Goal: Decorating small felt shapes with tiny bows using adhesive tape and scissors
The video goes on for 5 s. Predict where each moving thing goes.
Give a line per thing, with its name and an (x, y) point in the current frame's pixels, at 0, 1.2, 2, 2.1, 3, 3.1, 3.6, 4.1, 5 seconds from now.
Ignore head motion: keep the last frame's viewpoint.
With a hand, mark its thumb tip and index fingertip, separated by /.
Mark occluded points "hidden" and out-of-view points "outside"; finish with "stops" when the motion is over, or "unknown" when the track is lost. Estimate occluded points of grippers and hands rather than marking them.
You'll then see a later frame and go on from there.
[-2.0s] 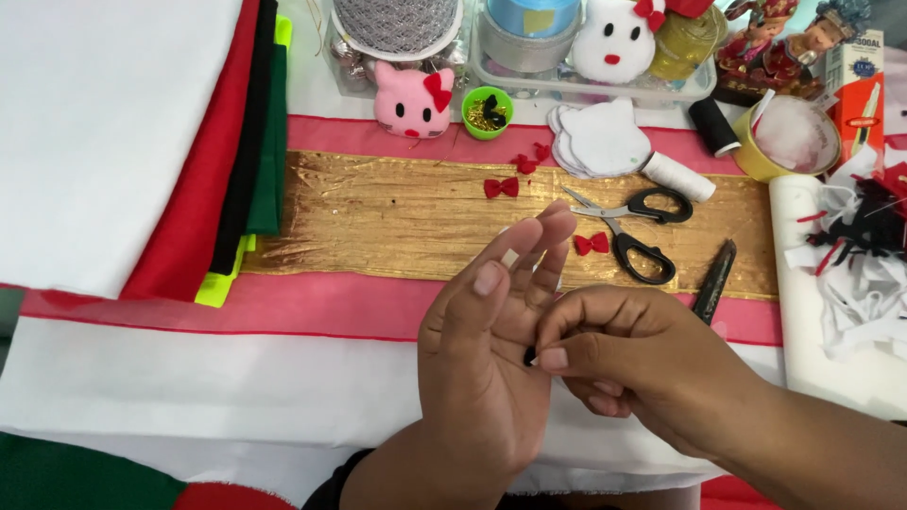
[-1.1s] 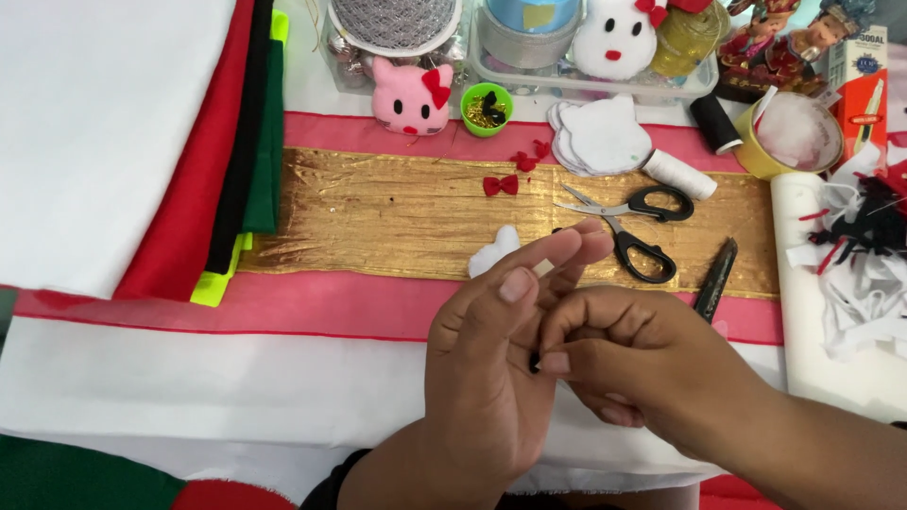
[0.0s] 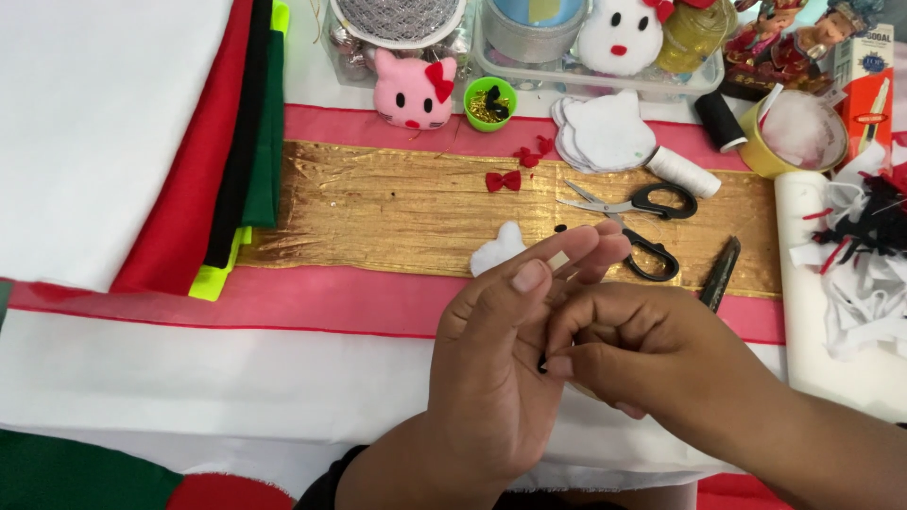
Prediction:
black-handled scissors: (626, 218) (626, 218) (626, 218) (626, 218) (626, 218) (626, 218) (626, 218) (626, 218) (634, 327)
tiny black felt oval: (543, 366) hidden (549, 344) (550, 348) (580, 267) (580, 267) (580, 267) (580, 267) hidden
small strip of adhesive tape: (557, 261) (529, 275) (501, 247) (503, 246) (523, 239) (527, 239) (574, 235) (578, 239) (557, 250)
left hand: (537, 269)/(584, 240) (514, 286)/(559, 253) (489, 261)/(525, 229) (490, 260)/(527, 229) (512, 249)/(524, 235) (517, 249)/(524, 242) (550, 251)/(554, 259) (555, 256)/(558, 270) (532, 268)/(527, 275)
right hand: (563, 358)/(558, 372) (570, 343)/(565, 332) (564, 349)/(549, 330) (563, 352)/(556, 341) (596, 236)/(582, 242) (580, 226)/(567, 213) (618, 192)/(607, 193) (663, 259)/(633, 193) (617, 385)/(583, 287)

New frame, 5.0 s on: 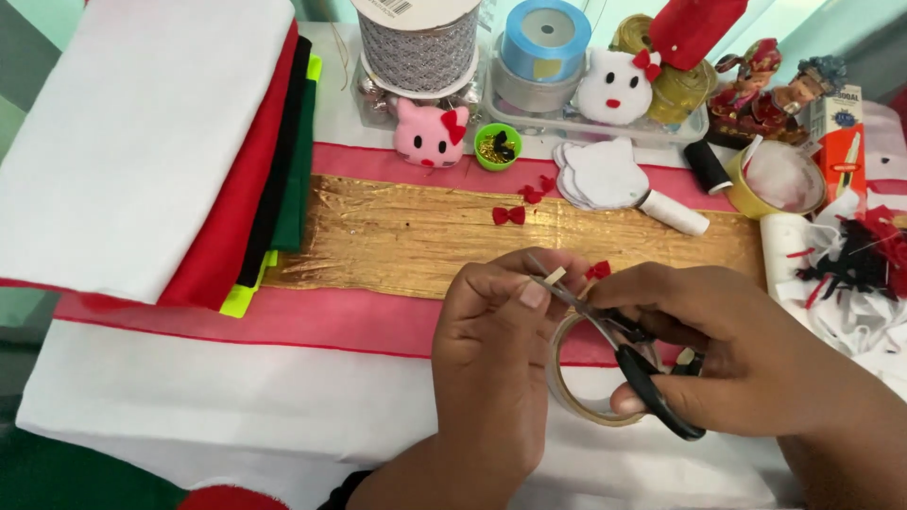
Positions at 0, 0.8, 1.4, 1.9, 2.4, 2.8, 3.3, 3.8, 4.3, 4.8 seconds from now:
black-handled scissors: (621, 344) (620, 338) (616, 335) (619, 337) (614, 323) (628, 326) (633, 311) (658, 237) (621, 250) (641, 249)
small strip of adhesive tape: (554, 276) (557, 282) (554, 279) (553, 277) (546, 275) (525, 274) (527, 275) (524, 273) (552, 284) (620, 313)
left hand: (532, 292)/(528, 298) (536, 294)/(530, 299) (535, 294)/(531, 297) (535, 289)/(536, 286) (532, 284)/(534, 283) (515, 281)/(515, 281) (518, 281)/(515, 280) (515, 282)/(514, 282) (540, 291)/(540, 292) (606, 315)/(608, 317)
right hand: (610, 402)/(579, 312) (611, 390)/(588, 304) (614, 382)/(588, 299) (611, 384)/(592, 301) (610, 364)/(590, 293) (641, 356)/(596, 315) (674, 325)/(601, 313) (648, 273)/(628, 221) (645, 273)/(622, 218) (631, 269)/(628, 257)

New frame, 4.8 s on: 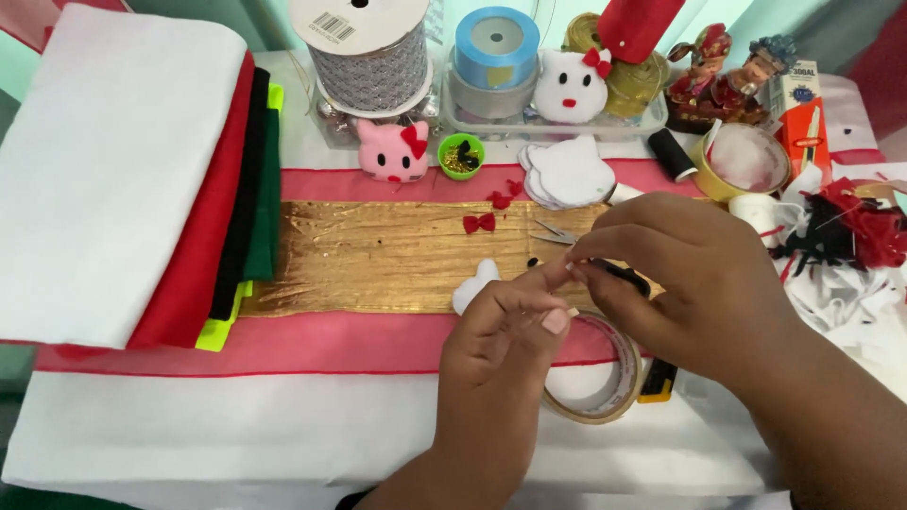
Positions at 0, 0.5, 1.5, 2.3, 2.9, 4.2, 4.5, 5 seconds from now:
tiny black felt oval: (533, 262) (533, 262) (533, 262) (529, 266) (526, 268) (503, 375) stops
small strip of adhesive tape: (572, 312) (539, 310) (519, 303) (511, 296) (497, 293) (479, 304) (499, 307) (503, 308)
left hand: (559, 316)/(561, 317) (525, 316)/(528, 314) (502, 317)/(503, 311) (498, 303)/(502, 303) (485, 304)/(489, 301) (469, 310)/(472, 310) (484, 314)/(495, 315) (489, 312)/(493, 312)
right hand: (584, 266)/(580, 255) (567, 255)/(557, 256) (543, 253)/(534, 260) (532, 267)/(520, 240) (550, 261)/(511, 221) (529, 367)/(521, 372) (522, 360)/(518, 376) (522, 369)/(522, 385)

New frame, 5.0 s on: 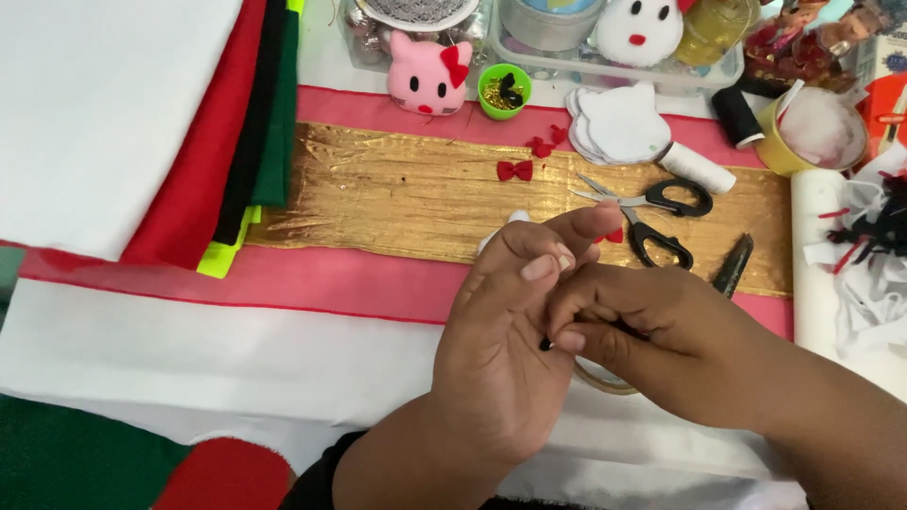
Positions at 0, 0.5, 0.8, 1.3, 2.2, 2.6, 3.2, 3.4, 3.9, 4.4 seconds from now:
tiny black felt oval: (546, 344) (544, 345) (541, 343) (543, 342) hidden hidden hidden hidden (582, 241) (582, 241)
small strip of adhesive tape: (564, 262) (563, 262) (561, 263) (557, 265) (528, 237) (549, 232) (631, 258) (638, 262) (521, 241) (521, 238)
left hand: (547, 265)/(552, 265) (546, 266)/(550, 267) (546, 269)/(552, 265) (540, 268)/(551, 271) (515, 244)/(516, 238) (535, 242)/(538, 241) (612, 265)/(608, 273) (622, 266)/(613, 280) (507, 255)/(506, 253) (511, 249)/(506, 249)
right hand: (566, 333)/(561, 351) (564, 335)/(567, 357) (559, 339)/(557, 352) (559, 334)/(560, 318) (634, 198)/(635, 207) (598, 224)/(569, 221) (667, 266)/(653, 244) (659, 268)/(651, 249) (626, 190)/(613, 178) (589, 141)/(583, 129)

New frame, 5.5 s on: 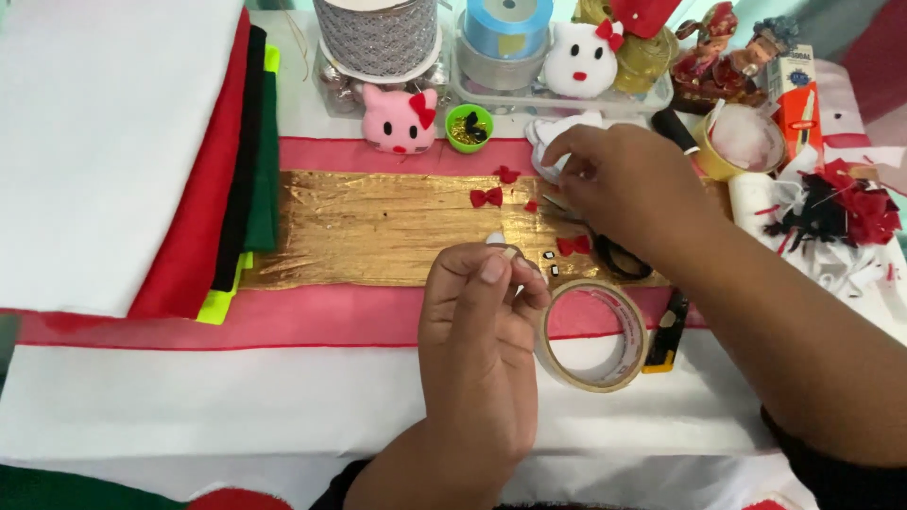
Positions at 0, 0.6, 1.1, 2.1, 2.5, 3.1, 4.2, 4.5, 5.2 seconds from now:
small strip of adhesive tape: (509, 254) (579, 267) (603, 272) (609, 274) (611, 275) (599, 283) (596, 287) (602, 282) (590, 284)
tiny red felt piece: hidden (584, 234) (603, 267) (604, 271) (604, 273) (595, 280) (593, 286) (593, 284) (579, 279)
small clump of red felt bits: (531, 207) (536, 229) stops
left hand: (499, 265)/(495, 268) (561, 273)/(563, 284) (587, 286)/(586, 287) (612, 306)/(603, 293) (588, 295)/(569, 264) (584, 292)/(546, 264) (584, 294)/(553, 258) (578, 292)/(549, 255) (567, 290)/(533, 258)
right hand: (558, 180)/(552, 164) (602, 227)/(612, 163) (618, 261)/(636, 198) (631, 282)/(631, 284) (634, 262)/(638, 257) (636, 280)/(614, 269) (622, 284)/(603, 274) (622, 276)/(609, 271) (610, 286)/(611, 274)

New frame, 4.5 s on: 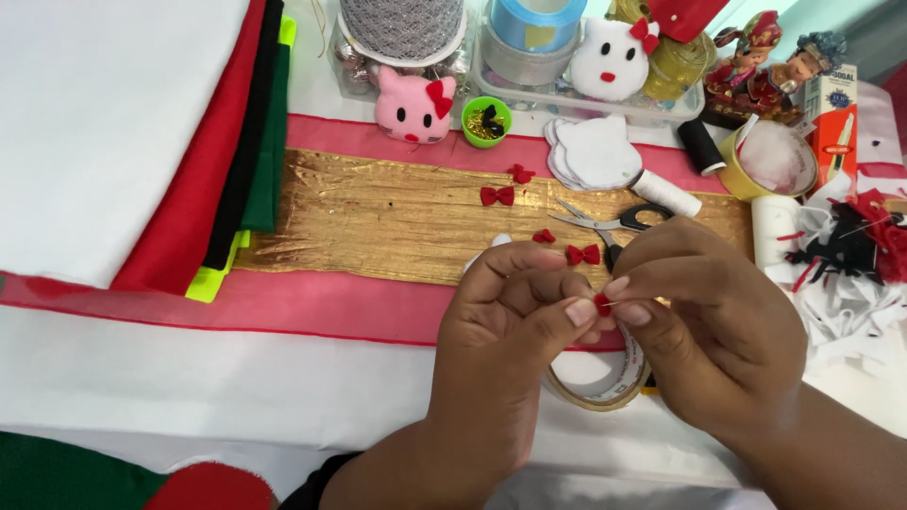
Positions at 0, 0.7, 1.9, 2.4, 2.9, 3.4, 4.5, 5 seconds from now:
small strip of adhesive tape: (611, 302) (598, 303) (587, 298) (587, 301) (588, 303) (588, 306) (620, 307) (603, 297)
tiny red felt piece: (601, 303) (587, 296) (582, 297) (578, 291) (575, 288) (583, 300) (620, 303) (602, 293)
left hand: (584, 310)/(556, 267) (572, 307)/(539, 269) (570, 307)/(539, 276) (563, 302)/(536, 269) (560, 299)/(533, 262) (567, 310)/(535, 267) (605, 315)/(608, 298) (580, 303)/(582, 294)
right hand: (633, 298)/(620, 292) (619, 307)/(622, 295) (611, 308)/(603, 298) (617, 305)/(596, 294) (623, 316)/(585, 290) (632, 308)/(631, 276) (631, 309)/(644, 294) (621, 297)/(612, 281)

